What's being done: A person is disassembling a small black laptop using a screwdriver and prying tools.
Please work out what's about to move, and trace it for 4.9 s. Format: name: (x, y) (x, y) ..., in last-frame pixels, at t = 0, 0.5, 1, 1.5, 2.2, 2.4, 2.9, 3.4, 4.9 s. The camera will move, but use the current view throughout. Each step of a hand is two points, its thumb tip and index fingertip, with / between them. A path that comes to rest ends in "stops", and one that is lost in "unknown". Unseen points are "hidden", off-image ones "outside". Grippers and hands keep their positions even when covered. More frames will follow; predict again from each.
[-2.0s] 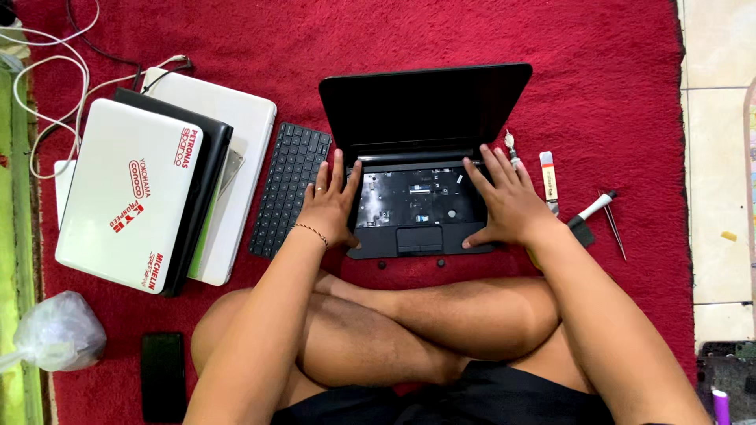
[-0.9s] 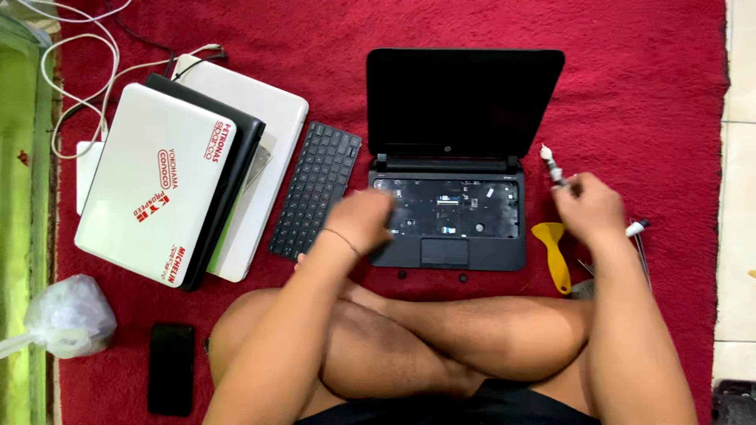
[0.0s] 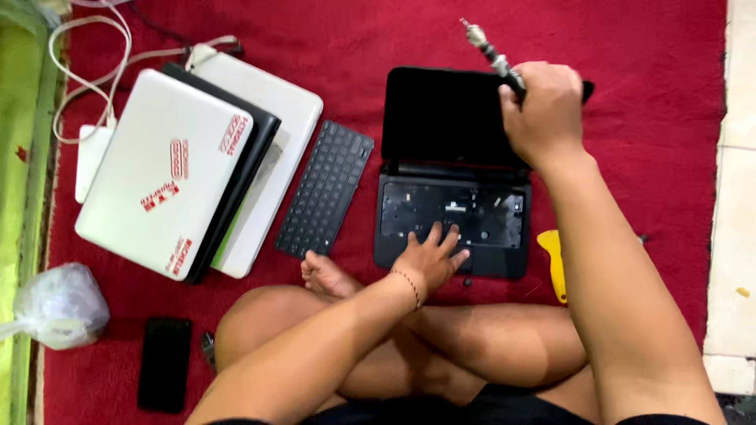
black and silver screwdriver: (509, 73) (513, 128) (457, 207) (415, 174) (414, 176) (402, 180) (378, 173) (376, 178) (393, 179)
left hand: (448, 264)/(466, 254) (436, 255)/(456, 246) (364, 195)/(362, 190) (380, 184)/(379, 181) (378, 186)/(380, 177) (378, 187)/(381, 178) (377, 186)/(382, 177) (378, 178)/(381, 179) (382, 186)/(388, 183)
right hand: (502, 90)/(510, 89) (507, 141)/(525, 143) (461, 207)/(479, 200) (418, 177)/(415, 166) (417, 182)/(417, 171) (409, 184)/(407, 174) (392, 181)/(388, 182) (385, 178)/(391, 165) (402, 179)/(403, 169)

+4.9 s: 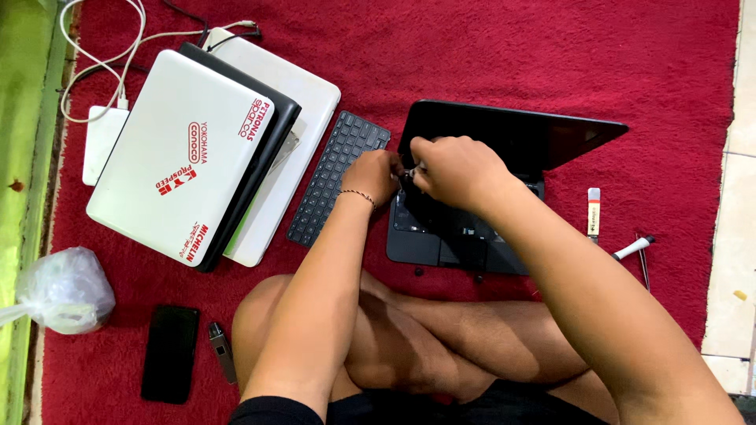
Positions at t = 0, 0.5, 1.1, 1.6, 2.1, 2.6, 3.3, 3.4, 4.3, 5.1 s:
black and silver screwdriver: (415, 170) (449, 163) (451, 168) (423, 168) (422, 167) (421, 166) (426, 172) (426, 172) (426, 168) (464, 165)
left hand: (396, 178)/(401, 176) (393, 179)/(389, 181) (374, 195)/(372, 192) (363, 190)/(355, 184) (390, 166)/(384, 169) (408, 180)/(411, 174) (407, 184)/(416, 173) (408, 182)/(416, 173) (409, 184)/(416, 175) (410, 177)/(410, 176)
right hand: (422, 171)/(422, 161) (446, 163)/(452, 157) (449, 167)/(455, 160) (439, 167)/(443, 169) (429, 173)/(422, 161) (438, 165)/(432, 146) (448, 173)/(423, 146) (433, 170)/(429, 151) (438, 174)/(425, 145) (457, 169)/(464, 161)

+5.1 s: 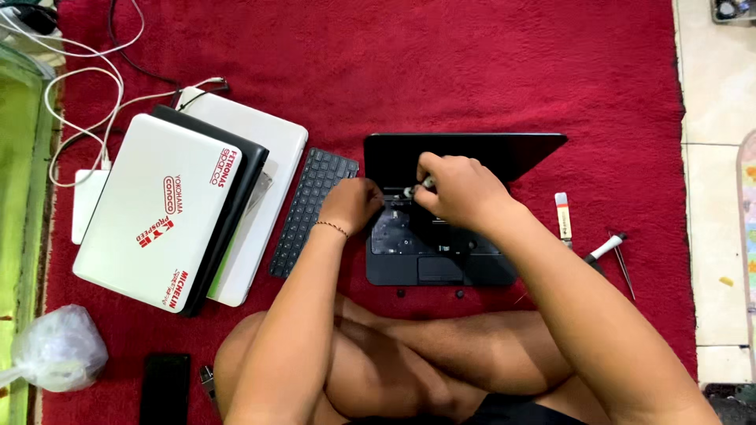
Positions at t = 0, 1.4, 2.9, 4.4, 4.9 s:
black and silver screwdriver: (423, 185) (478, 194) (449, 214) (462, 199) (466, 193)
left hand: (379, 201)/(380, 200) (364, 214)/(355, 212) (401, 249)/(416, 199) (405, 215)/(409, 200) (422, 215)/(428, 209)
right hand: (417, 190)/(423, 182) (473, 195)/(485, 189) (453, 206)/(459, 187) (470, 205)/(455, 174) (469, 192)/(475, 185)

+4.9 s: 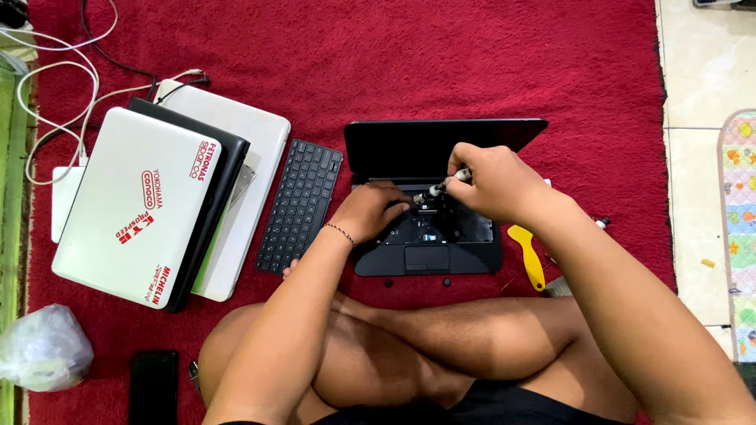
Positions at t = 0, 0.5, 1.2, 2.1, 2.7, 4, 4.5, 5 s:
black and silver screwdriver: (449, 183) (477, 180) (519, 180) (506, 183) (509, 181) (506, 178) (508, 181) (454, 180)
left hand: (407, 207)/(413, 201) (378, 202)/(374, 204) (337, 212)/(328, 210) (376, 223)/(381, 198) (374, 215)/(382, 193) (371, 196)/(374, 185) (389, 200)/(393, 189) (388, 205)/(394, 202)
right hand: (452, 182)/(458, 175) (478, 179)/(483, 171) (521, 180)/(530, 172) (514, 188)/(502, 181) (506, 191)/(507, 160) (506, 185)/(508, 162) (507, 185)/(515, 176) (458, 180)/(461, 172)

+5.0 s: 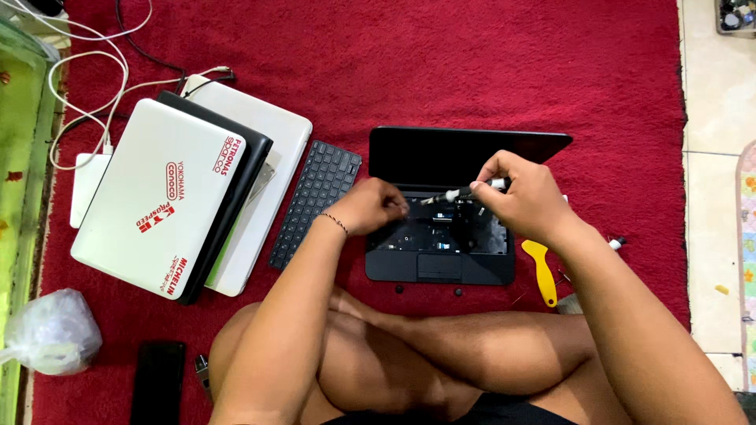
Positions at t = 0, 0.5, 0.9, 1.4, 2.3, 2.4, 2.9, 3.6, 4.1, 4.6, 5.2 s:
black and silver screwdriver: (475, 190) (534, 220) (548, 222) (540, 221) (519, 215) (516, 216) (522, 219) (517, 216) (519, 219) (526, 215) (531, 212)
left hand: (406, 211)/(411, 208) (343, 226)/(345, 210) (353, 214)/(346, 212) (367, 211)/(376, 192) (370, 208)/(377, 191) (369, 206)/(376, 190) (370, 206)/(378, 191) (369, 205)/(379, 190) (367, 205)/(378, 187) (372, 201)/(382, 185) (384, 201)/(387, 190)
right hand: (479, 191)/(482, 183) (534, 222)/(545, 222) (549, 224)/(559, 217) (539, 223)/(549, 213) (520, 218)/(531, 210) (522, 224)/(518, 209) (524, 228)/(527, 212) (521, 219)/(526, 211) (525, 224)/(517, 191) (529, 224)/(519, 189) (527, 224)/(527, 186)

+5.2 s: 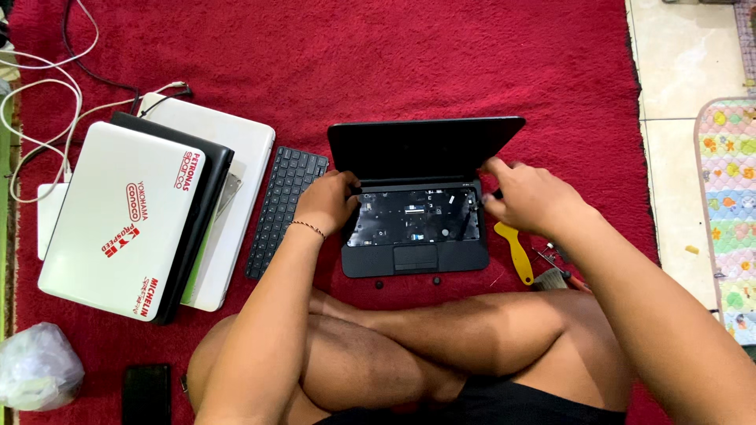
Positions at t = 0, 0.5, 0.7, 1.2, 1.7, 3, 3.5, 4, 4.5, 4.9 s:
black and silver screwdriver: (495, 195) (500, 193) (492, 194) (501, 196) (472, 192) (510, 196) (500, 200) (488, 205) (493, 202) (494, 200)
left hand: (354, 199)/(356, 189) (369, 204)/(372, 191) (384, 209)/(389, 191) (380, 213)/(384, 199) (397, 212)/(403, 200) (340, 206)/(335, 206) (346, 206)/(347, 194) stops
right hand: (492, 206)/(489, 170) (500, 195)/(504, 184) (496, 191)/(502, 184) (502, 197)/(508, 191) (476, 193)/(481, 188) (512, 197)/(518, 186) (497, 206)/(498, 190) (499, 210)/(493, 202) (495, 212)/(495, 191) (488, 206)/(492, 181)

